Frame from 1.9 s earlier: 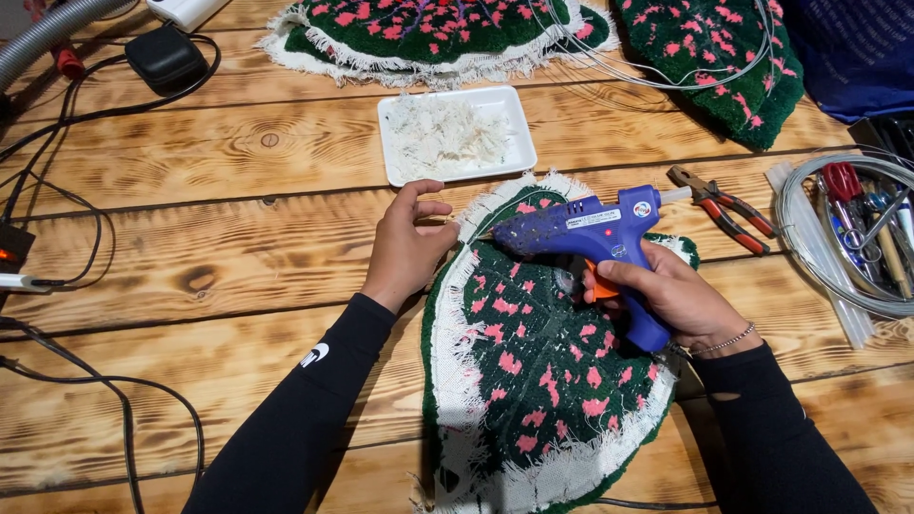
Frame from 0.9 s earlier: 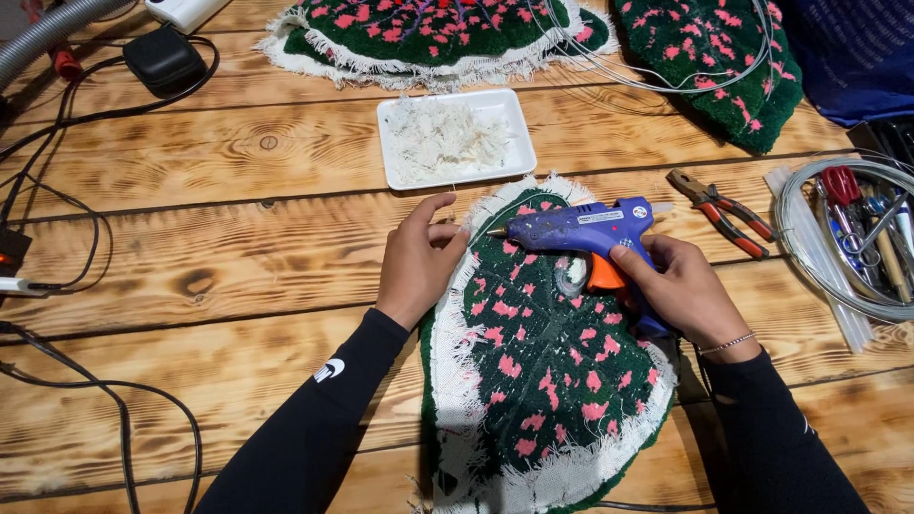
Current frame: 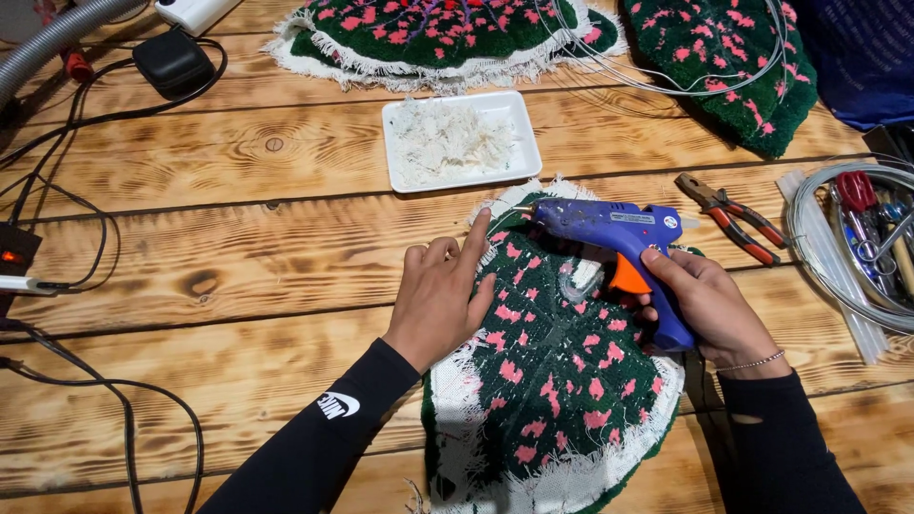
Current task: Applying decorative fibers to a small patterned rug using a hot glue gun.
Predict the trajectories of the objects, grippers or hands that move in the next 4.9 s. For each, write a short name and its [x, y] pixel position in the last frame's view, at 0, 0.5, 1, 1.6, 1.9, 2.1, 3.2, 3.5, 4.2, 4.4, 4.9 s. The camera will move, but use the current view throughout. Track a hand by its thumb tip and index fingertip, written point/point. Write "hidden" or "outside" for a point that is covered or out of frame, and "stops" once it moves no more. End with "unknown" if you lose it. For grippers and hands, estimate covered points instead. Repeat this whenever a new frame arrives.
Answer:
purple hot glue gun: [626, 238] [632, 238] [624, 244] [607, 241] [610, 237] [611, 236] [613, 240] [614, 240] [598, 248] [599, 246] [611, 246]
left hand: [491, 280]/[482, 211] [490, 280]/[480, 211] [480, 220]/[453, 172] [481, 215]/[456, 163] [481, 215]/[454, 162] [481, 214]/[454, 163] [478, 248]/[488, 175] [466, 231]/[444, 157] [460, 225]/[432, 152] [461, 225]/[433, 152] [477, 232]/[444, 162]
right hand: [650, 254]/[638, 268] [659, 254]/[641, 271] [640, 262]/[601, 266] [613, 252]/[594, 275] [617, 246]/[596, 265] [617, 243]/[597, 267] [616, 251]/[604, 270] [620, 252]/[600, 281] [601, 261]/[592, 281] [602, 257]/[594, 279] [615, 256]/[586, 264]

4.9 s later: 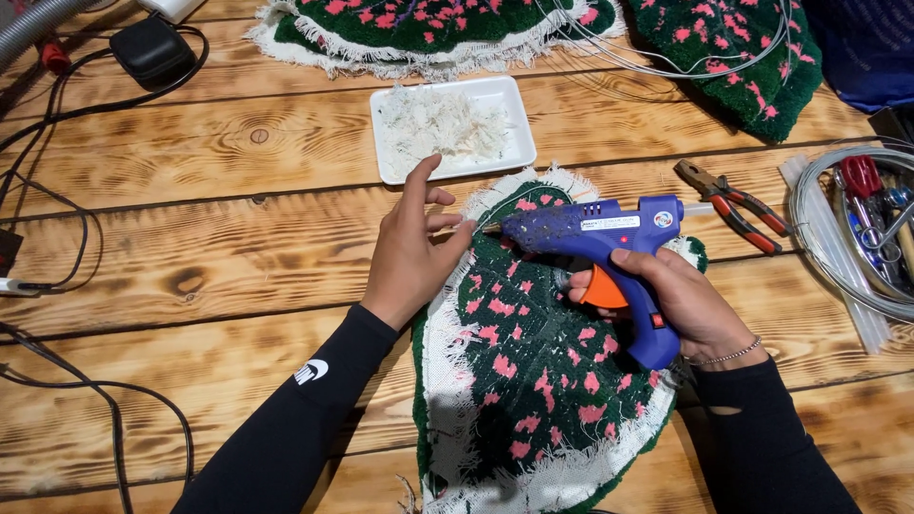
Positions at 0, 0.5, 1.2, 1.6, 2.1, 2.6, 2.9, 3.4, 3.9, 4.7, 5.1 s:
purple hot glue gun: [611, 241] [625, 240] [632, 239] [629, 238] [614, 238] [608, 236] [612, 234] [620, 231] [646, 231] stops
left hand: [472, 228]/[436, 155] [472, 254]/[471, 184] [473, 233]/[439, 174] [476, 245]/[457, 170] [466, 220]/[448, 181] [472, 209]/[456, 170] [472, 210]/[456, 170] [478, 217]/[460, 171] [496, 234]/[503, 175] [507, 280]/[497, 237] [515, 278]/[494, 233]
right hand: [616, 252]/[586, 260] [637, 252]/[603, 252] [642, 246]/[603, 253] [639, 246]/[599, 252] [624, 247]/[592, 263] [612, 248]/[591, 274] [615, 244]/[594, 270] [624, 243]/[596, 259] [658, 240]/[619, 246] stops

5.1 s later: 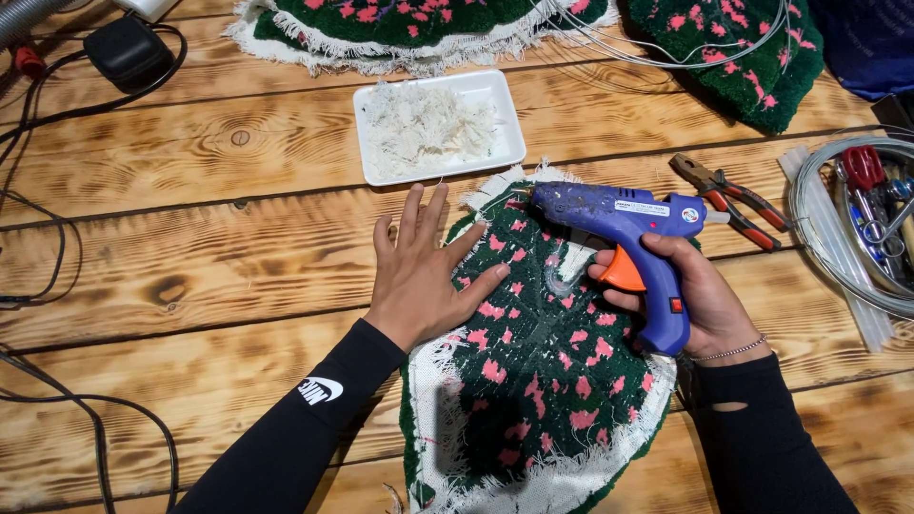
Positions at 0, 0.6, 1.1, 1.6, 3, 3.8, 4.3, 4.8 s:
purple hot glue gun: [637, 226] [634, 225] [632, 223] [634, 224] [619, 217] [613, 222] [619, 218] [639, 217]
left hand: [503, 274]/[482, 228] [505, 283]/[481, 225] [495, 302]/[472, 232] [498, 311]/[479, 244] [481, 188]/[463, 145] [477, 186]/[461, 141] [477, 186]/[461, 144] [486, 192]/[476, 152]
right hand: [649, 237]/[607, 242] [648, 235]/[607, 242] [647, 236]/[606, 244] [646, 236]/[604, 246] [623, 230]/[600, 255] [617, 236]/[598, 265] [622, 230]/[603, 258] [648, 228]/[610, 235]

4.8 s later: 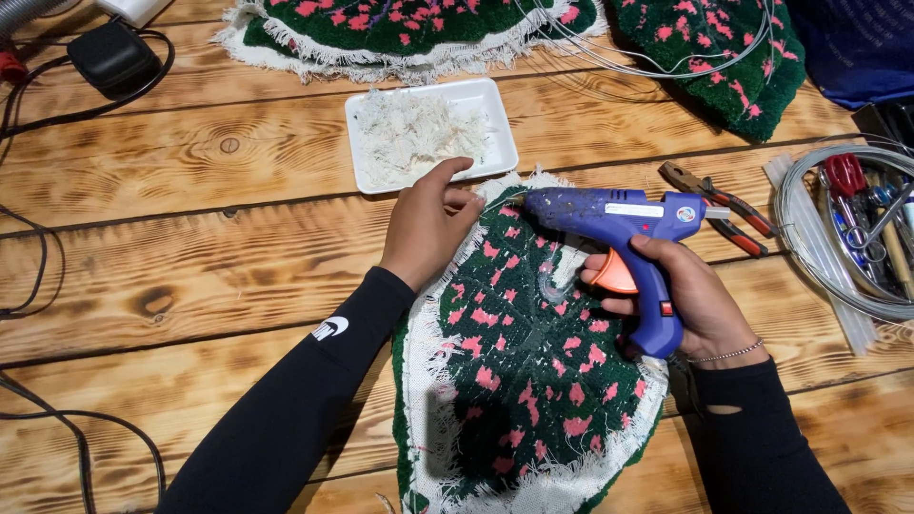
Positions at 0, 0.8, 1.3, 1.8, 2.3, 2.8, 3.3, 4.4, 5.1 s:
purple hot glue gun: [631, 227] [650, 227] [649, 227] [644, 227] [642, 228] [638, 240] [593, 244] stops
green and pink leaf-shaped rug with white fringe: [528, 358] [534, 358] [535, 356] [533, 357] [533, 357] [529, 368] [528, 379] stops
left hand: [481, 203]/[470, 163] [506, 247]/[500, 173] [519, 262]/[500, 178] [514, 260]/[489, 167] [487, 210]/[464, 138] [474, 239]/[450, 147] [450, 220]/[416, 159] [453, 215]/[418, 152] [451, 209]/[418, 154]
right hand: [640, 238]/[603, 245] [663, 237]/[620, 239] [659, 238]/[616, 243] [656, 240]/[614, 244] [653, 240]/[611, 241] [653, 250]/[605, 262] [605, 253]/[574, 269] [600, 254]/[583, 278] [599, 252]/[585, 276]

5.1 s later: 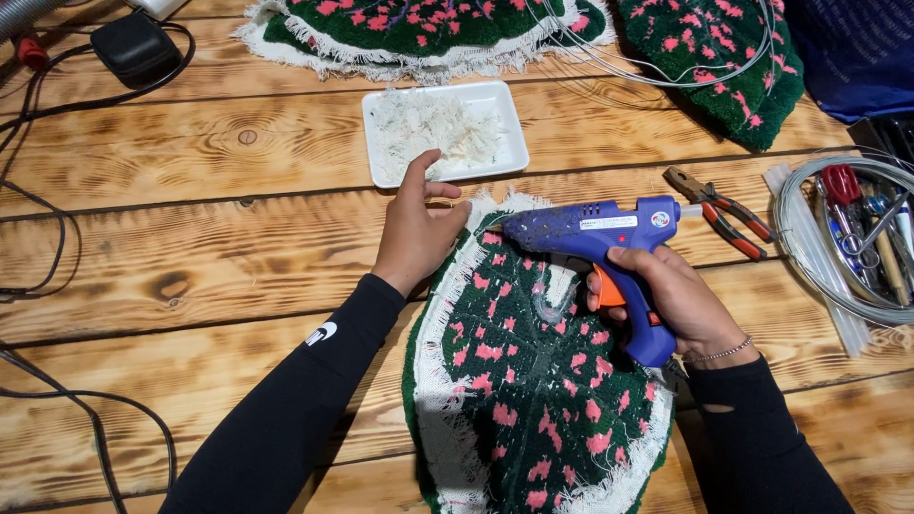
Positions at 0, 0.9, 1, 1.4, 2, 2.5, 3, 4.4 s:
purple hot glue gun: [608, 240] [609, 245] [615, 246] [650, 246] [652, 248] [643, 249] [619, 242] [621, 241]
left hand: [468, 207]/[437, 152] [475, 218]/[447, 156] [477, 221]/[450, 156] [477, 258]/[507, 179] [501, 266]/[482, 189] [513, 237]/[478, 152] [482, 215]/[450, 145] [487, 209]/[453, 141]
right hand: [613, 252]/[599, 275] [614, 256]/[593, 274] [625, 256]/[597, 265] [663, 256]/[618, 265] [666, 258]/[620, 266] [654, 260]/[612, 270] [627, 253]/[600, 266] [623, 253]/[605, 280]

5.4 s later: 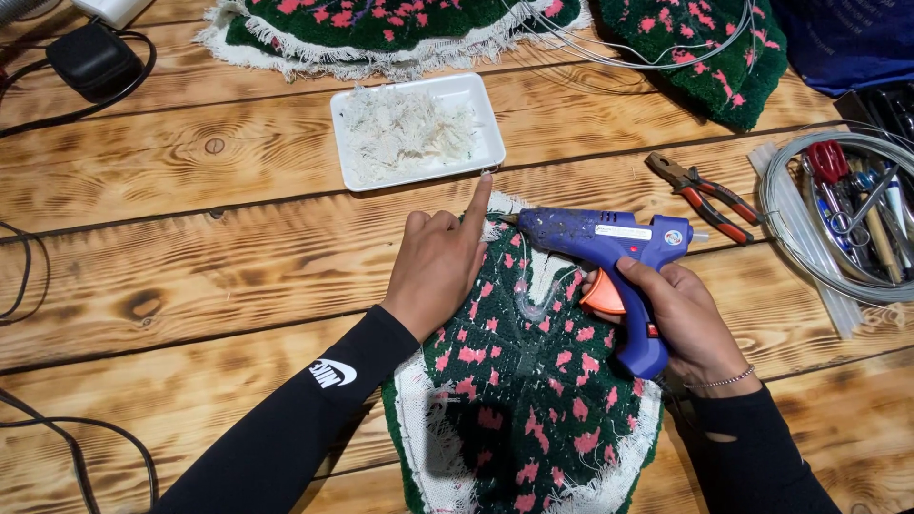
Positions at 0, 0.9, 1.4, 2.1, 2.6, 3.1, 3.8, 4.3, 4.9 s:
purple hot glue gun: [620, 248] [632, 244] [636, 246] [637, 247] [633, 248] [638, 272] [624, 276] stops
green and pink leaf-shaped rug with white fringe: [524, 371] [525, 370] [525, 371] [526, 371] [524, 373] [518, 376] [518, 376] [506, 375] [506, 373]
left hand: [483, 246]/[484, 178] [520, 283]/[487, 231] [527, 281]/[487, 231] [523, 288]/[474, 242] [515, 295]/[467, 248] [427, 237]/[408, 213] [411, 244]/[392, 223] [384, 220]/[420, 212] [363, 224]/[416, 212]
right hand: [632, 263]/[619, 274] [653, 255]/[630, 262] [657, 256]/[630, 261] [656, 256]/[629, 261] [655, 260]/[628, 265] [655, 282]/[641, 303] [598, 295]/[635, 283] [429, 333]/[430, 268] [428, 339]/[426, 280]

